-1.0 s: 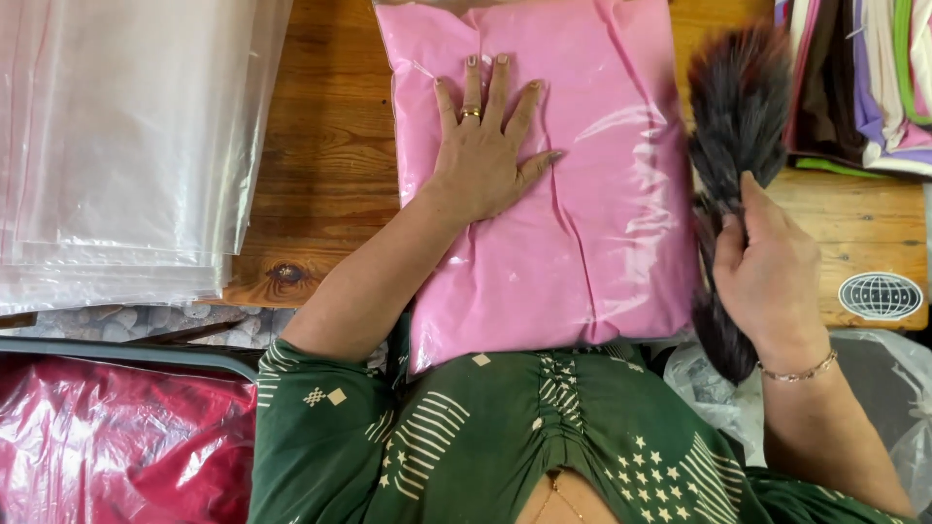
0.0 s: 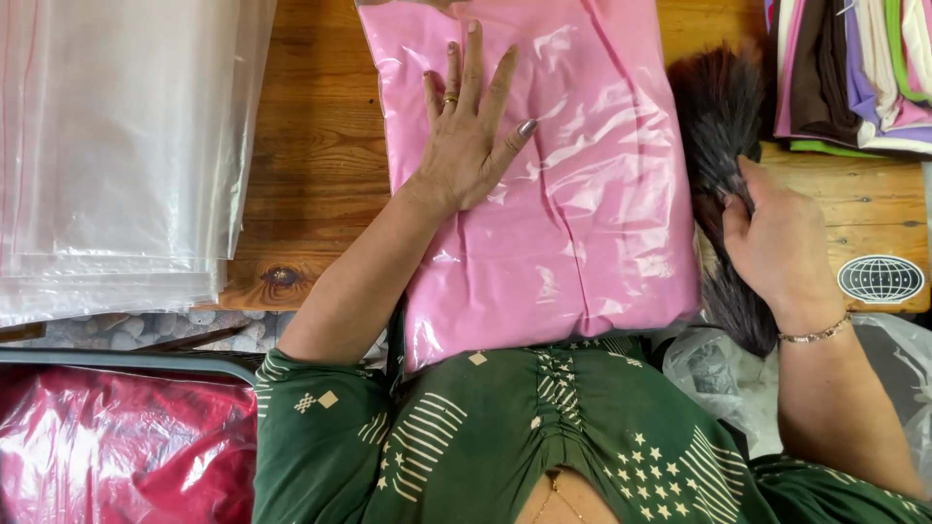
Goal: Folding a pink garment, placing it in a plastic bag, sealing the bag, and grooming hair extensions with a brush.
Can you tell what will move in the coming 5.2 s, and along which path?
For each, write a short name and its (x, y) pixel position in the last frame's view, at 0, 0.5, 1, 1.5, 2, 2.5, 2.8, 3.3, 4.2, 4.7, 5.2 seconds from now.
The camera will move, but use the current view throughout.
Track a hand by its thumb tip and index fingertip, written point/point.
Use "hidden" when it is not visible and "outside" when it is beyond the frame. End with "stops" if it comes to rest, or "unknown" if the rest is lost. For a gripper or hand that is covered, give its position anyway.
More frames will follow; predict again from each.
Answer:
pink garment in clear plastic bag: (536, 172) (536, 172) (536, 172) (543, 164) (541, 160) (541, 160) (545, 158) (537, 140) (531, 155) stops
dark feather duster brush: (727, 189) (587, 110) (726, 118) (722, 121) (722, 121) (722, 121) (722, 121) (722, 121) (758, 82) (583, 178) (575, 166)
left hand: (535, 125)/(513, 46) (546, 151)/(505, 53) (479, 83)/(439, 32) (454, 150)/(406, 102) (465, 163)/(402, 90) (534, 249)/(502, 163) (524, 342)/(520, 249) (528, 287)/(523, 273) (443, 116)/(460, 70) unknown
right hand: (736, 202)/(740, 158) (607, 131)/(591, 90) (711, 152)/(761, 113) (658, 229)/(684, 196) (690, 229)/(709, 202) (625, 293)/(683, 201) (636, 309)/(613, 252) (624, 304)/(624, 274) (779, 148)/(797, 107) (674, 221)/(648, 203) (672, 185)/(647, 173)

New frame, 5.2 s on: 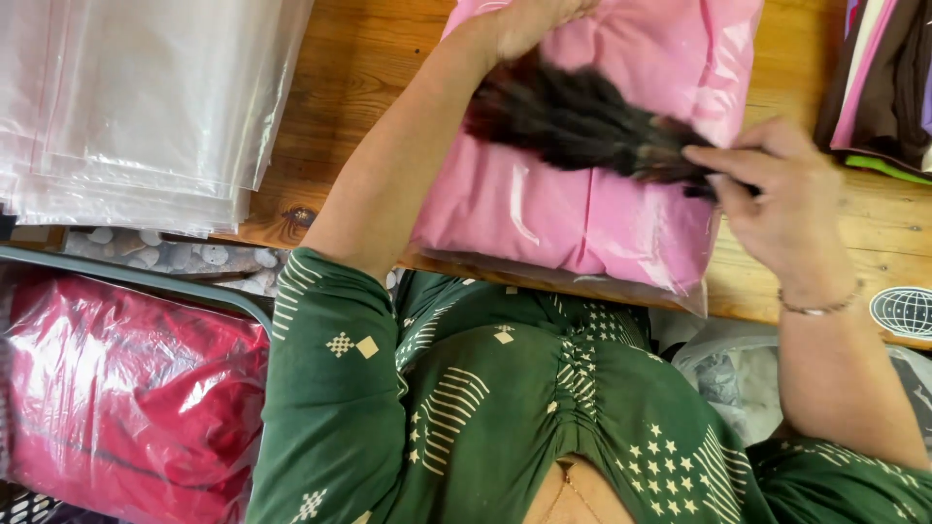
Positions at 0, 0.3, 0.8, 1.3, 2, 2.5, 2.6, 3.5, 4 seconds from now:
pink garment in clear plastic bag: (588, 119) (588, 119) (588, 119) (588, 119) (588, 119) (588, 119) (588, 119) (588, 119) (569, 144)
dark feather duster brush: (619, 138) (614, 294) (570, 163) outside (691, 59) (824, 81) (806, 83) (789, 100) (789, 100)
right hand: (717, 173)/(694, 155) (707, 276)/(665, 267) (683, 156)/(657, 142) (786, 55)/(777, 21) (739, 161)/(736, 119) (808, 169)/(838, 144) (778, 157)/(839, 133) (634, 209)/(654, 131) (732, 225)/(752, 222)

